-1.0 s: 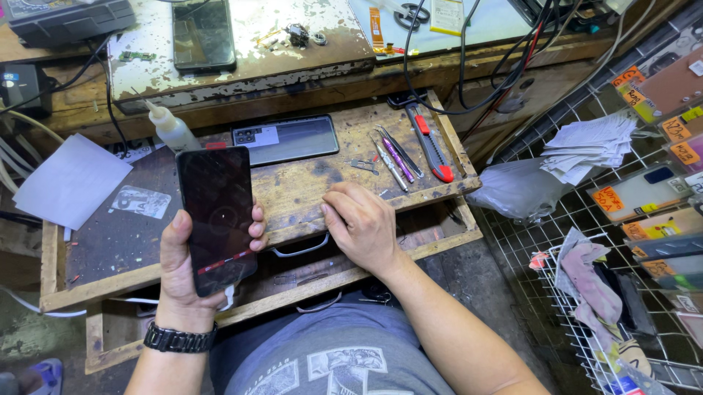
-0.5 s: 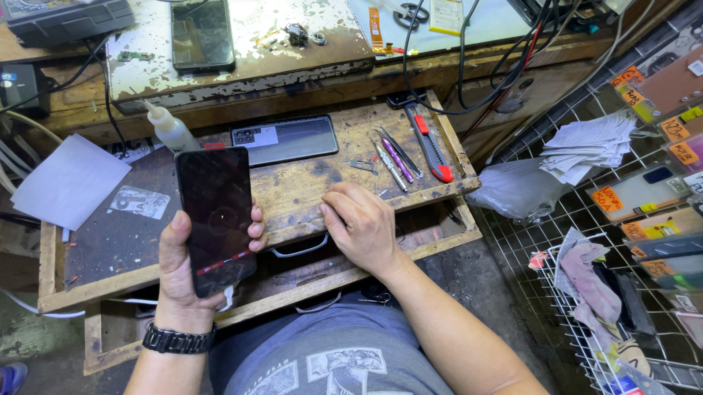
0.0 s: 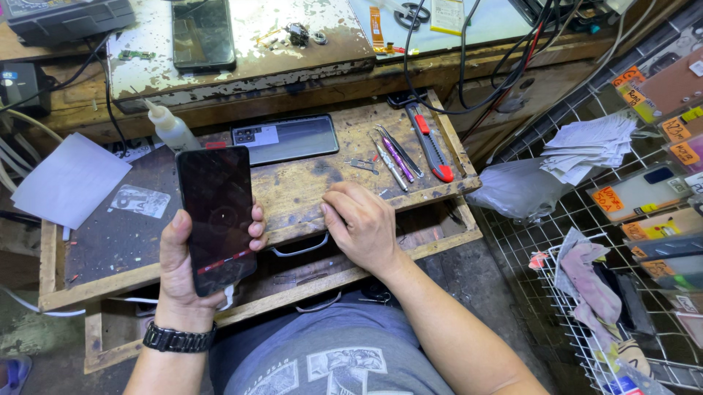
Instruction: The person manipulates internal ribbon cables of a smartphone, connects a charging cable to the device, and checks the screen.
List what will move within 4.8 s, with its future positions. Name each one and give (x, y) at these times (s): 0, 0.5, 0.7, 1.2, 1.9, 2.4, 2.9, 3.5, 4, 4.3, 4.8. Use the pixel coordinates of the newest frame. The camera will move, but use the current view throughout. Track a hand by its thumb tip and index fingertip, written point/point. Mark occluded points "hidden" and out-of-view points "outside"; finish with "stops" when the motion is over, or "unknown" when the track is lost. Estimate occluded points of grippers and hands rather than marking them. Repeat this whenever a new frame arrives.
black smartphone with exposed back internals: (218, 219) (222, 216) (225, 211) (226, 217) (239, 209) (238, 196) (245, 195) (251, 193) (248, 186) stops
left hand: (178, 215)/(242, 187) (184, 209)/(247, 191) (188, 207)/(252, 194) (194, 210)/(247, 199) (261, 235)/(232, 176) (251, 190)/(263, 196) (250, 177)/(263, 198) (258, 179)/(265, 200) (244, 167)/(267, 189) (245, 165)/(268, 187) (241, 161)/(268, 181)
right hand: (324, 204)/(327, 198) (323, 205)/(326, 198) (326, 204)/(329, 198) (322, 209)/(323, 202) (328, 210)/(330, 202) (335, 210)/(338, 205) stops

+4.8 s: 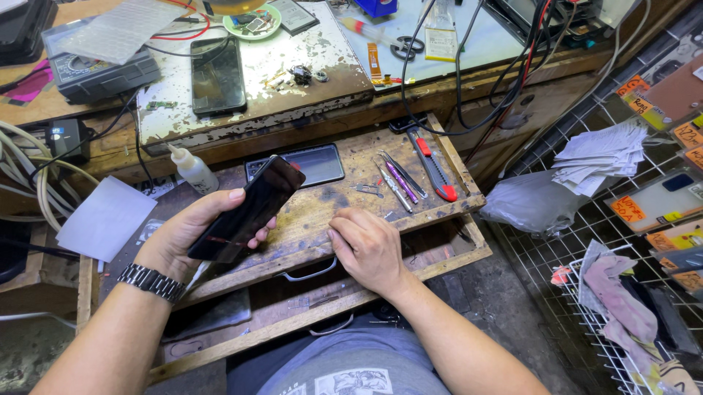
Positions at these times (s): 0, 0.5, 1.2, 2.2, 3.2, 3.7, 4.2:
black smartphone with exposed back internals: (248, 210) (248, 210) (246, 206) (271, 222) stops
left hand: (242, 191)/(270, 207) (232, 194)/(271, 205) (234, 190)/(270, 201) (289, 239)/(268, 208) (290, 250)/(278, 202) (289, 251)/(277, 204) (285, 253)/(272, 201)

